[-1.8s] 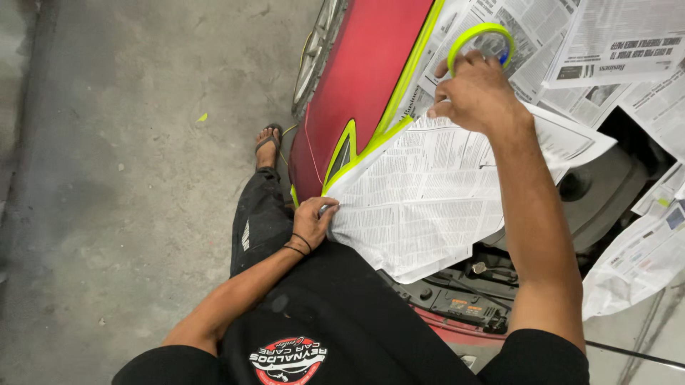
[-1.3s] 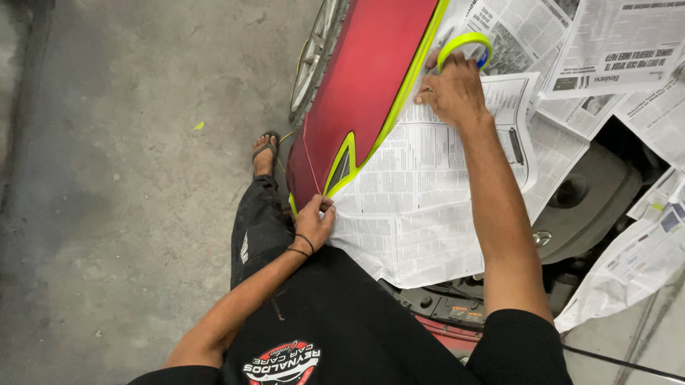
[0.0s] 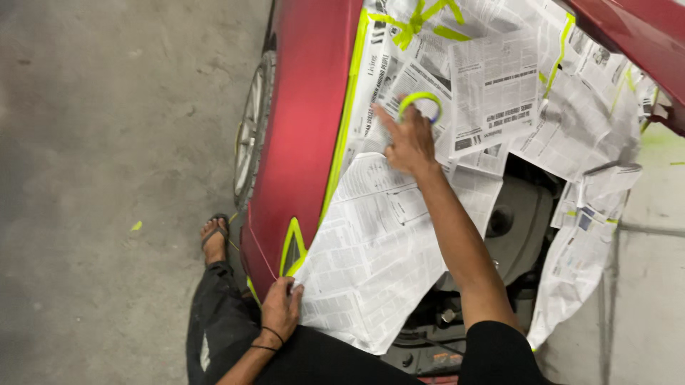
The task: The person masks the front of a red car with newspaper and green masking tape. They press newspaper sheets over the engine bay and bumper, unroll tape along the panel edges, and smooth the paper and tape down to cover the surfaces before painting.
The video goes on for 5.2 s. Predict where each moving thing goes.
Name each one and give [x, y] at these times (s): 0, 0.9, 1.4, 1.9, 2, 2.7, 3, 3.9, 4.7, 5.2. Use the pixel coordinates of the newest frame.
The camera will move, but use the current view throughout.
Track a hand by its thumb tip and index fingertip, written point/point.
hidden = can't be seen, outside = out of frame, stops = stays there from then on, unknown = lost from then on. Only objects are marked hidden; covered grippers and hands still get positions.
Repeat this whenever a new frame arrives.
roll of green masking tape: [420, 108] [497, 137] [475, 143] [470, 338] [469, 381] outside outside outside outside outside
large text-covered newspaper sheet: [369, 251] [373, 236] [372, 221] [344, 266] [338, 263] [369, 252] [358, 261] [367, 250] [366, 245] [356, 238]
left hand: [300, 287]/[292, 280] [299, 279]/[291, 272] [297, 271]/[293, 268] [289, 279]/[286, 276] [291, 282]/[284, 272] outside outside/[362, 384] [350, 379]/[364, 375] [326, 366]/[343, 367] [323, 361]/[341, 355]
right hand: [390, 142]/[378, 101] [441, 125]/[465, 138] [430, 151]/[438, 151] [451, 276]/[455, 267] [437, 345]/[440, 336] outside outside outside outside [350, 372]/[337, 380]

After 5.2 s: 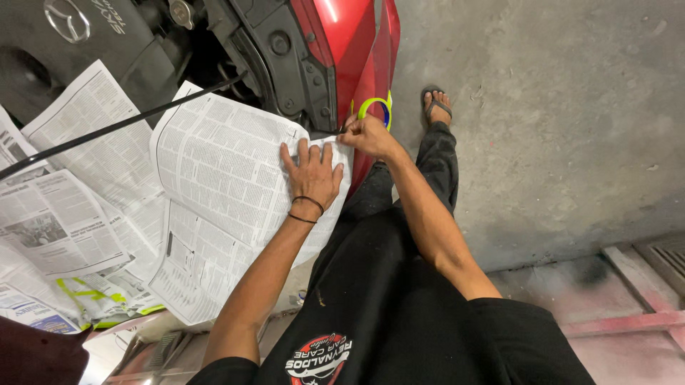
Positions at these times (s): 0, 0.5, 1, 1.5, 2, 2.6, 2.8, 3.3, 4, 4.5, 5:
roll of green masking tape: [375, 114] [378, 107] [380, 98] [388, 92] [375, 82] [433, 96] [457, 125] [454, 149] [494, 146] [379, 47] [380, 33]
large text-covered newspaper sheet: [236, 198] [229, 194] [224, 196] [219, 199] [221, 206] [235, 205] [234, 198] [238, 184] [238, 184] [262, 160] [332, 195]
left hand: [341, 167]/[328, 142] [344, 150]/[325, 129] [339, 157]/[323, 128] [345, 167]/[326, 133] [352, 169]/[334, 133] [361, 147]/[342, 111] [359, 131]/[335, 100] [445, 174]/[425, 158] [447, 198]/[440, 196] [369, 149]/[350, 146] [390, 140]/[376, 140]
right hand: [330, 136]/[348, 141] [336, 124]/[345, 129] [331, 118]/[336, 122] [341, 112]/[344, 115] [333, 108]/[332, 106] [374, 89]/[380, 84] [405, 140]/[414, 117] [441, 143]/[427, 132] [502, 159]/[502, 156] [358, 87]/[348, 67] [370, 67]/[360, 59]

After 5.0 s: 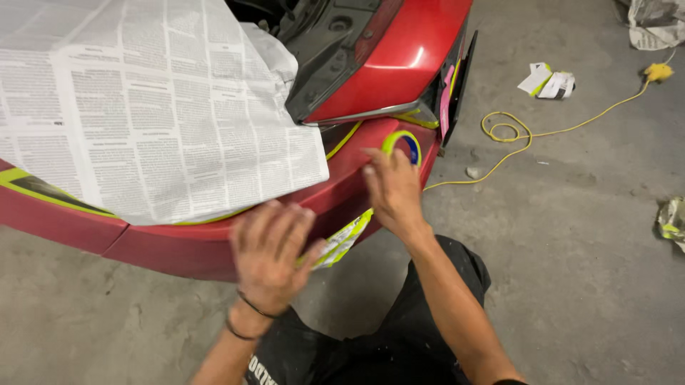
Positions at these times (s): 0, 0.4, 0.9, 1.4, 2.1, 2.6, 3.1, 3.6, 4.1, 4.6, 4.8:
roll of green masking tape: [401, 150] [377, 293] [349, 296] [388, 303] [322, 293] [303, 315] [321, 307] [314, 305] [304, 295] [291, 297] [302, 303]
left hand: [319, 243]/[306, 215] [386, 319]/[366, 289] [362, 318]/[347, 291] [317, 291]/[277, 283] [339, 317]/[331, 294] [316, 325]/[312, 310] [332, 321]/[330, 305] [331, 315]/[325, 298] [320, 318]/[321, 307] [307, 326]/[308, 310] [320, 326]/[318, 316]
right hand: [368, 171]/[367, 152] [381, 306]/[380, 279] [358, 305]/[353, 280] [390, 298]/[382, 286] [329, 303]/[327, 282] [321, 259]/[340, 270] [346, 248]/[357, 251] [361, 252]/[360, 225] [329, 307]/[322, 279] [308, 317]/[299, 292] [314, 325]/[308, 305]

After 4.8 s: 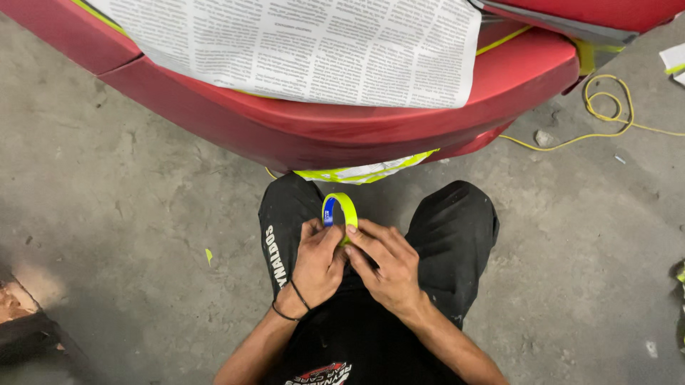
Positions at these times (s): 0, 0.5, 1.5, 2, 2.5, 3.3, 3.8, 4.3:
roll of green masking tape: [339, 218] [335, 213] [338, 208] [315, 248] [320, 253] [316, 232] [310, 278] [323, 283]
strip of green masking tape: hidden hidden hidden hidden hidden [359, 233] [399, 235] [385, 244]
left hand: [347, 245]/[350, 236] [339, 242]/[343, 222] [344, 239]/[348, 222] [324, 267]/[324, 248] [329, 273]/[333, 256] [316, 256]/[321, 241] [319, 295]/[315, 292] [364, 153]/[387, 96]
right hand: [349, 248]/[352, 228] [356, 238]/[351, 221] [346, 238]/[360, 214] [329, 264]/[333, 236] [338, 251]/[344, 246] [387, 227]/[392, 223] [426, 263]/[437, 246] [417, 208]/[407, 210]

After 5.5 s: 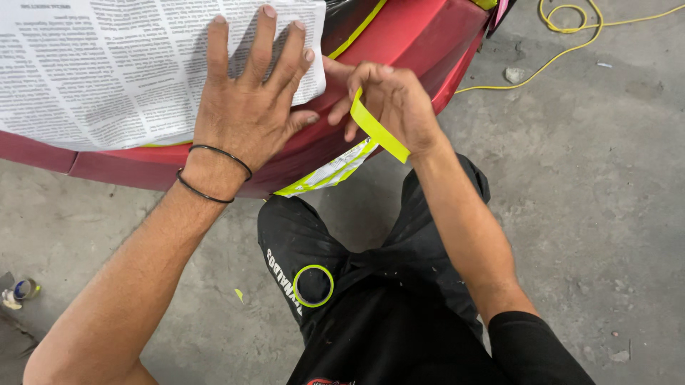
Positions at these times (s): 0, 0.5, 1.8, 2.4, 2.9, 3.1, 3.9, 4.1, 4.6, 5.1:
large text-covered newspaper sheet: [134, 62] [137, 64] [102, 49] [112, 48] [110, 43] [109, 41] [106, 42] [105, 38] outside outside
strip of green masking tape: [378, 130] [368, 129] [374, 91] [344, 119] [345, 94] [340, 93] [324, 69] [323, 64] [331, 51] [334, 41]
left hand: [310, 118]/[298, 58] [301, 106]/[296, 51] [295, 84]/[298, 50] [303, 62]/[304, 64] [302, 106]/[300, 64] [289, 118]/[291, 69] [283, 84]/[275, 25] [294, 89]/[282, 27] [273, 66]/[284, 19] [320, 60]/outside
right hand: [384, 63]/[356, 95] [389, 75]/[359, 103] [384, 39]/[359, 63] [355, 96]/[353, 93] [370, 79]/[392, 56] [359, 74]/[392, 56] [340, 58]/[374, 47] [344, 54]/[376, 45] [356, 36]/[376, 33] [355, 32]/[370, 25]

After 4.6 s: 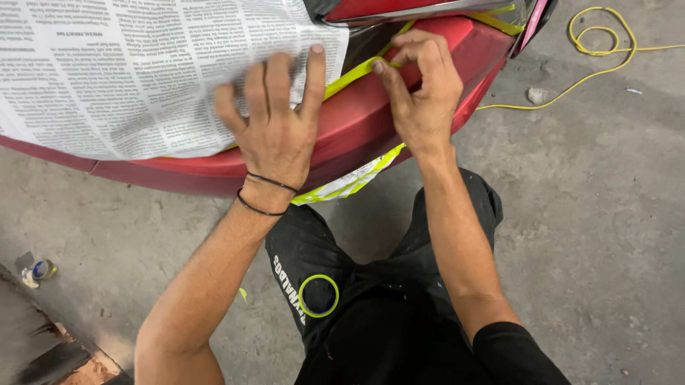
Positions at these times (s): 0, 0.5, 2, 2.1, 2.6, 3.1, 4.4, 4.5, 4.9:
large text-covered newspaper sheet: [150, 66] [150, 66] [150, 66] [150, 66] [150, 66] [150, 66] outside outside outside
strip of green masking tape: [353, 76] [357, 68] [355, 72] [347, 74] [352, 63] [346, 65] [344, 65] [344, 63] [342, 59]
left hand: [296, 89]/[310, 47] [342, 84]/outside [297, 73]/[325, 20] [298, 75]/[325, 19] [298, 75]/[335, 32] [317, 76]/[337, 32] [340, 42]/outside [350, 42]/outside [356, 42]/outside
right hand: [380, 63]/[400, 62] [378, 59]/[394, 54] [368, 132]/[349, 96] [373, 127]/[348, 95] [378, 112]/[355, 87] [370, 113]/[349, 95] [365, 119]/[342, 95] [367, 116]/[342, 90] [356, 112]/[337, 84]

